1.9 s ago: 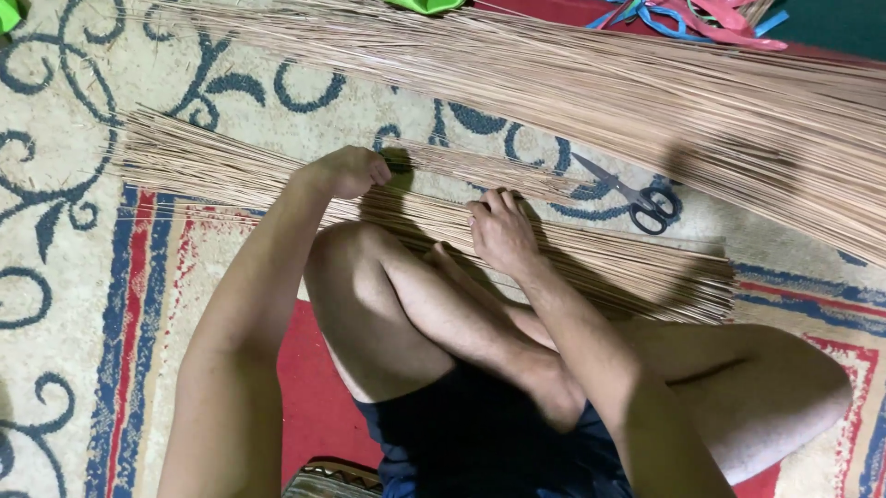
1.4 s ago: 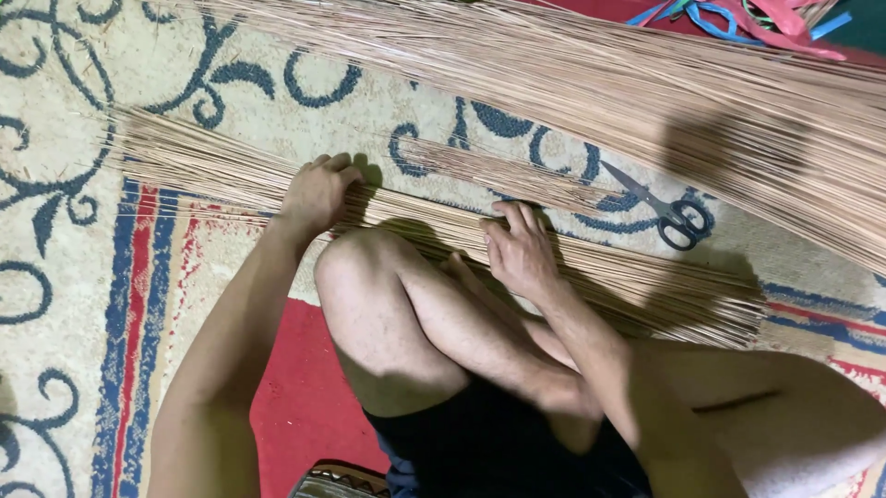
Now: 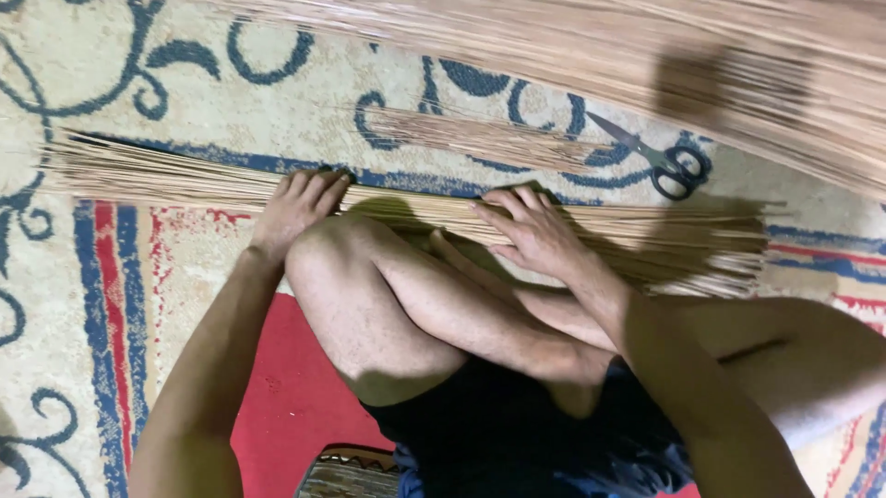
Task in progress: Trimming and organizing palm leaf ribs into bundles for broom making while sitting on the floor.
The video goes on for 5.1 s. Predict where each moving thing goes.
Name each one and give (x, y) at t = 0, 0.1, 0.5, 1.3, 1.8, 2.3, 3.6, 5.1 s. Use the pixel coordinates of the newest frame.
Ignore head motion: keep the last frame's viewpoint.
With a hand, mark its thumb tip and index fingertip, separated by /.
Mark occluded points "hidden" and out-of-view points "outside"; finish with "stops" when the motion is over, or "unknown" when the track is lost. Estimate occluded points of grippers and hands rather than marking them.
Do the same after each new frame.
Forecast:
medium bundle of long palm ribs: (404, 212) (404, 210) (403, 211) (428, 216) (418, 221) (416, 229) (412, 226) (412, 217)
left hand: (338, 206)/(345, 179) (342, 208)/(350, 181) (345, 209)/(352, 179) (323, 203)/(344, 158) (491, 208)/(498, 191) (520, 215)/(540, 202) (547, 230)/(541, 199) (545, 171)/(552, 166)
right hand: (498, 245)/(477, 207) (502, 247)/(481, 206) (557, 276)/(555, 205) (647, 248)/(663, 210) (764, 223)/(769, 208) (760, 220)/(750, 217) (758, 197)/(768, 183) (662, 182)/(662, 168)

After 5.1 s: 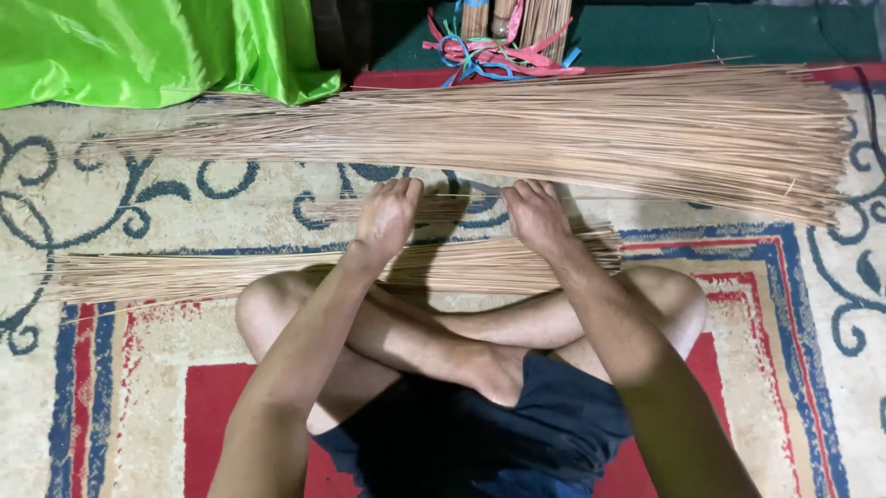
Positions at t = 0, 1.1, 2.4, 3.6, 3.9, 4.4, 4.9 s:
small bunch of a few thin palm ribs: (436, 195) (454, 233) (459, 221) (449, 223) (444, 221) stops
left hand: (412, 198)/(416, 194) (421, 239)/(423, 240) (481, 224)/(479, 226) (480, 215)/(483, 212) (471, 224)/(475, 223) (474, 234)/(478, 241) (477, 226)/(475, 237)
right hand: (509, 201)/(507, 193) (527, 235)/(528, 233) (610, 231)/(605, 227) (642, 195)/(640, 190) (637, 187)/(637, 190) (637, 193)/(658, 183) (625, 195)/(648, 184)

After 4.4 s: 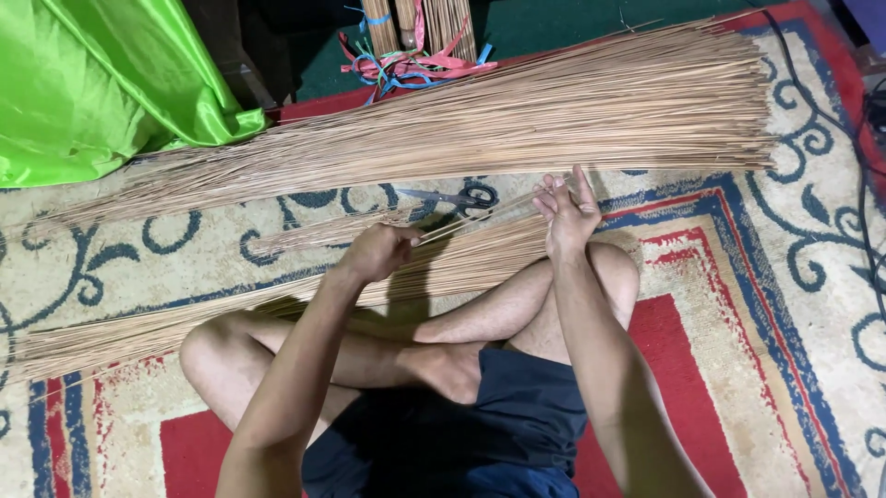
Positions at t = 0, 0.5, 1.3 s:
left hand: (410, 246)/(416, 252) (412, 238)/(414, 249) (421, 236)/(427, 237)
right hand: (560, 180)/(581, 168) (549, 184)/(570, 170) (485, 216)/(473, 197)

